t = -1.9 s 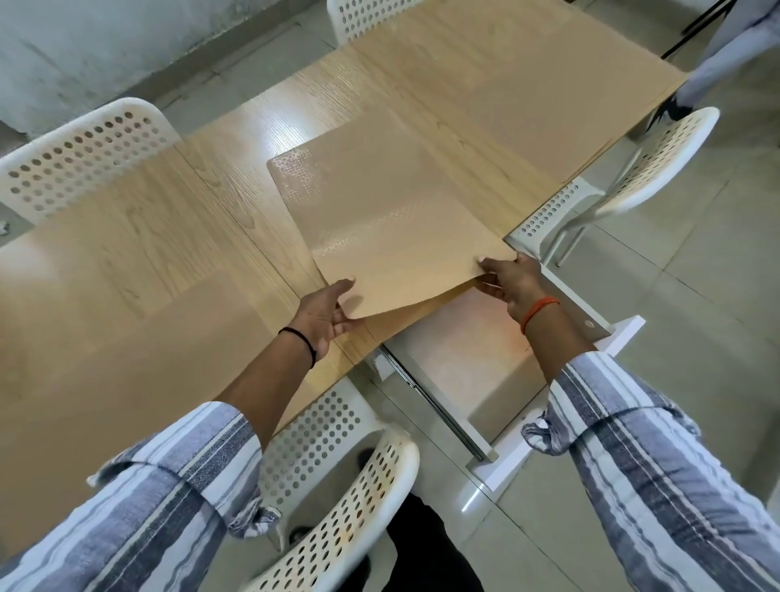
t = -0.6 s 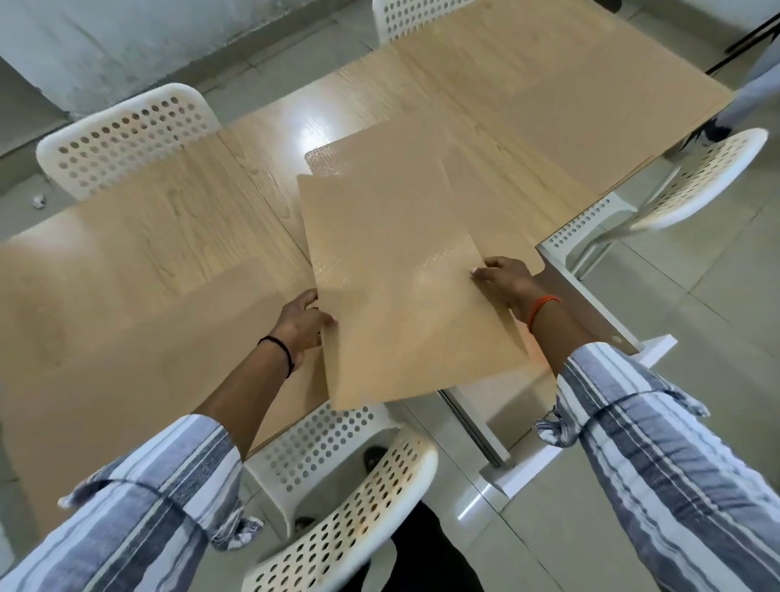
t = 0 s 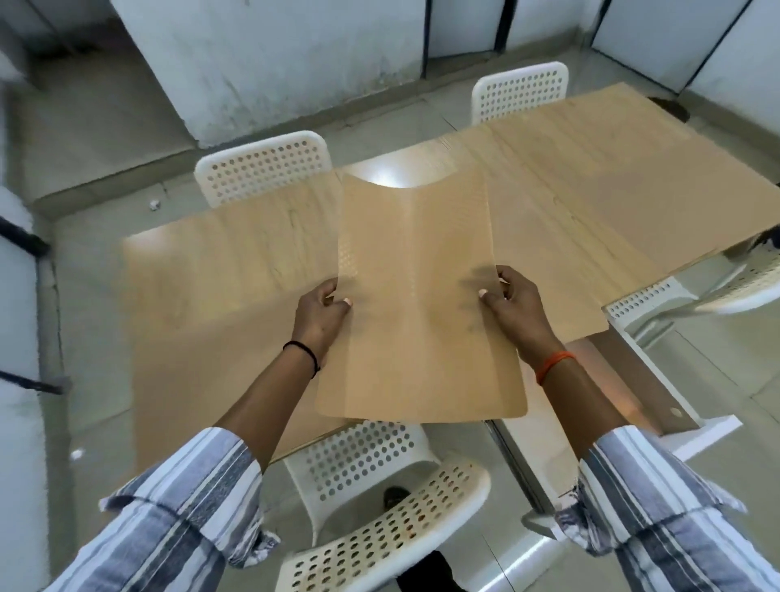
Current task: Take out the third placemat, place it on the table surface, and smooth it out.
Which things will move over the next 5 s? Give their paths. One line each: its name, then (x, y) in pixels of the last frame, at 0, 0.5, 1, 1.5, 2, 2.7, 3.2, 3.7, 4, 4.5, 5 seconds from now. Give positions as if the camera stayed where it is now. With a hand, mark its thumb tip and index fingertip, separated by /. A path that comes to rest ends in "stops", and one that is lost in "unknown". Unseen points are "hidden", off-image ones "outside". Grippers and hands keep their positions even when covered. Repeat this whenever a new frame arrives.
tan textured placemat: (417, 299) (124, 385) outside outside (57, 167) (135, 171) (194, 215) (224, 228) (217, 212) (218, 223) (231, 230)
left hand: (350, 302)/(343, 284) outside outside outside (1, 138)/(10, 137) (139, 133)/(140, 137) (207, 177)/(211, 183) (192, 189)/(190, 189) (228, 174)/(233, 181) (258, 197)/(276, 205) (273, 221)/(293, 238)
right hand: (485, 293)/(476, 275) (227, 364)/(224, 341) (44, 370)/(43, 341) (53, 226)/(58, 207) (109, 158)/(113, 146) (146, 189)/(155, 188) (196, 240)/(205, 242) (206, 241)/(225, 257) (192, 214)/(195, 237) (190, 207)/(186, 231) (213, 229)/(186, 261)

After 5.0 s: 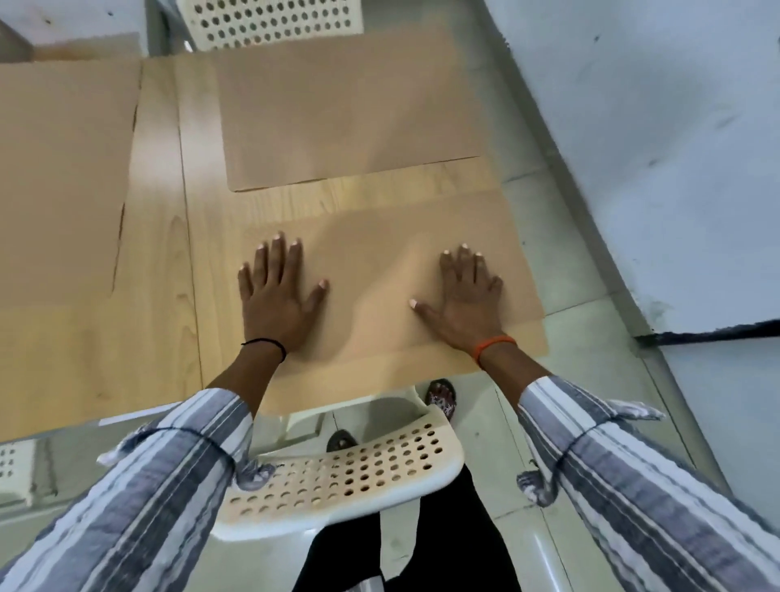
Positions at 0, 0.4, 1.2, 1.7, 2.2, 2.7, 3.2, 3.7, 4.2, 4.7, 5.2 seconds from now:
tan textured placemat: (390, 293) (384, 286) (379, 267) (381, 260) (384, 253) (386, 253) (387, 252) (391, 253) (382, 252) (387, 248) (376, 257)
left hand: (321, 283)/(295, 243) (319, 274)/(291, 233) (317, 250)/(291, 210) (325, 255)/(294, 221) (341, 291)/(315, 255) (341, 290)/(316, 255) (338, 285)/(311, 253) (304, 292)/(278, 269) (365, 243)/(338, 211) (340, 323)/(313, 288) (402, 233)/(381, 195)
right hand: (415, 298)/(450, 256) (431, 259)/(462, 221) (431, 235)/(457, 199) (434, 249)/(460, 210) (435, 275)/(455, 239) (436, 276)/(455, 240) (427, 274)/(448, 237) (358, 289)/(362, 248) (419, 251)/(433, 212) (395, 304)/(405, 262) (431, 218)/(441, 193)

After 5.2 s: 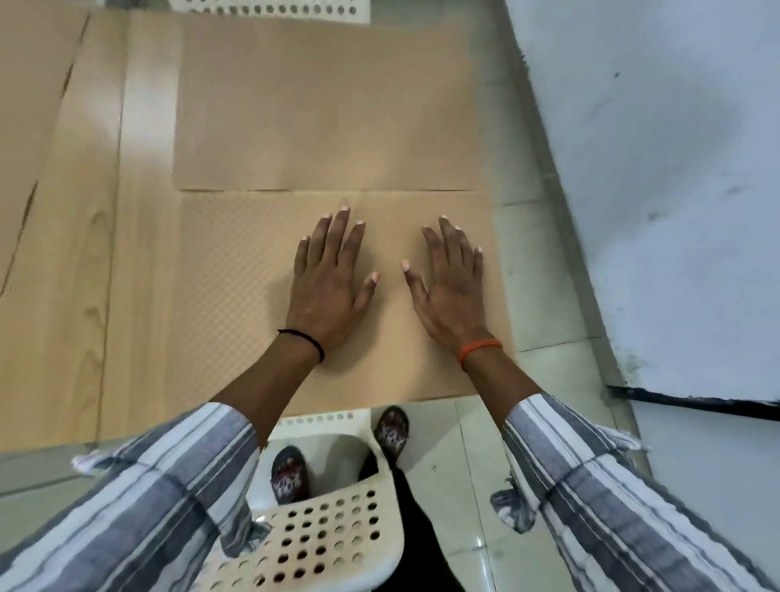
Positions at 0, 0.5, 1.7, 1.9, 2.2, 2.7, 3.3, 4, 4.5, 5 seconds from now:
tan textured placemat: (339, 297) (330, 305) (330, 297) (330, 292) (333, 292) (344, 291) (358, 291) (354, 292) (357, 290) (362, 298)
left hand: (373, 274)/(355, 225) (381, 263)/(365, 213) (383, 257)/(364, 210) (383, 257)/(363, 211) (381, 260)/(361, 218) (421, 361)/(412, 318) (266, 358)/(246, 310) (267, 359)/(245, 311) (269, 359)/(245, 311) (276, 254)/(254, 210)
right hand: (408, 262)/(425, 232) (424, 227)/(456, 196) (442, 289)/(470, 250) (449, 337)/(480, 298) (451, 337)/(478, 298) (458, 338)/(473, 299) (436, 343)/(462, 299) (231, 261)/(218, 224) (412, 258)/(432, 218) (347, 296)/(357, 251)

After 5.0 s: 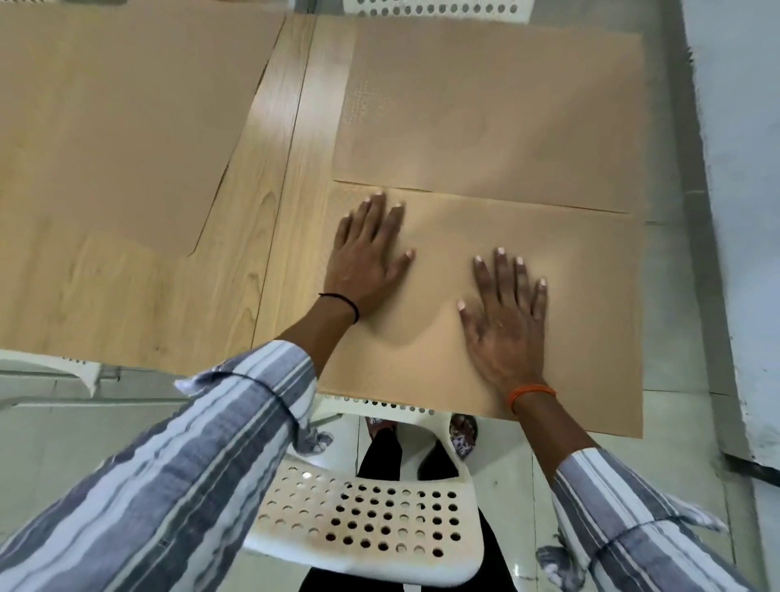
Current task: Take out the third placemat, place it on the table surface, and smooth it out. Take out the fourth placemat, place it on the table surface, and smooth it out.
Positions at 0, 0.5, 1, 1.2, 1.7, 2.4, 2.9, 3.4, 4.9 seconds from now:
tan textured placemat: (144, 122) (144, 122) (144, 122) (144, 122) (144, 122) (144, 122) (141, 120) (154, 130) (155, 164)
left hand: (408, 251)/(395, 207) (345, 268)/(317, 236) (315, 329)/(323, 325) (263, 327)/(280, 319) outside outside (34, 181)/(25, 161) (36, 167)/(37, 158) (26, 124)/(48, 123)
right hand: (468, 303)/(486, 260) (466, 303)/(482, 262) (419, 321)/(407, 299) (378, 322)/(362, 303) (73, 361)/(77, 337) (75, 224)/(119, 188) (161, 197)/(212, 176) (192, 192)/(222, 185) (190, 155)/(190, 154)

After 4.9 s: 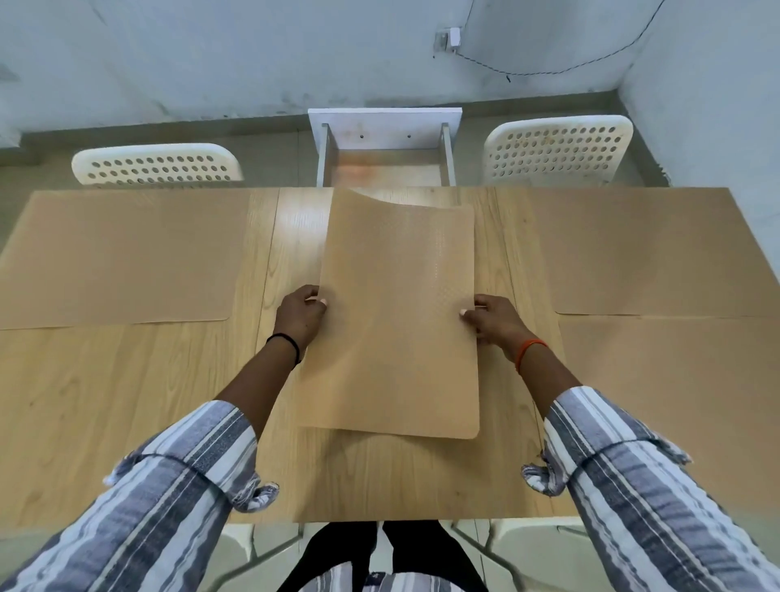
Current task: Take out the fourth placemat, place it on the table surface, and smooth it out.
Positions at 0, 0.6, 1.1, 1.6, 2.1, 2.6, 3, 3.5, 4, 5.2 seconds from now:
tan textured placemat: (396, 315) (404, 289) (318, 347) (149, 464) (94, 439) (126, 440) (114, 450) (103, 428) (105, 411) (108, 408)
left hand: (323, 300)/(328, 294) (322, 298)/(332, 287) (189, 393)/(202, 394) outside outside outside (4, 509)/(11, 450) outside outside outside
right hand: (464, 310)/(460, 309) (483, 293)/(480, 269) (397, 346)/(369, 328) (174, 467)/(139, 453) (114, 405)/(96, 388) (101, 391)/(91, 355) (80, 504)/(125, 453) (61, 472)/(108, 418) (58, 452)/(101, 398) (61, 450)/(106, 395)

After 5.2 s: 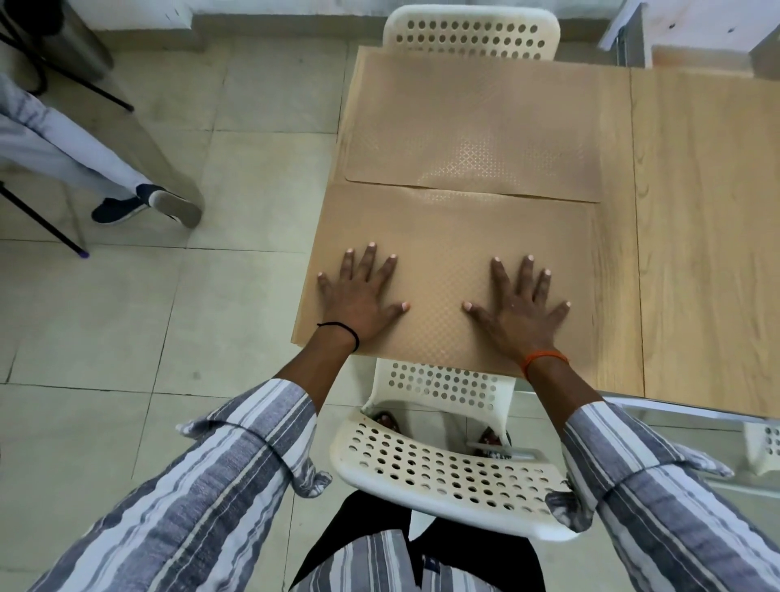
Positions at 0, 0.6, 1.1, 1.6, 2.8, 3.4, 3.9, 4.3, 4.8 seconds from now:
left hand: (408, 301)/(391, 252) (413, 302)/(398, 252) (363, 308)/(350, 270) (384, 281)/(371, 243) (430, 225)/(424, 188) (431, 225)/(425, 183) (435, 230)/(438, 191) stops
right hand: (467, 303)/(499, 259) (472, 304)/(505, 260) (473, 304)/(505, 263) (475, 302)/(507, 264) (445, 223)/(458, 188) (463, 233)/(482, 198) (463, 235)/(470, 199) (533, 232)/(557, 200) (533, 315)/(570, 284)

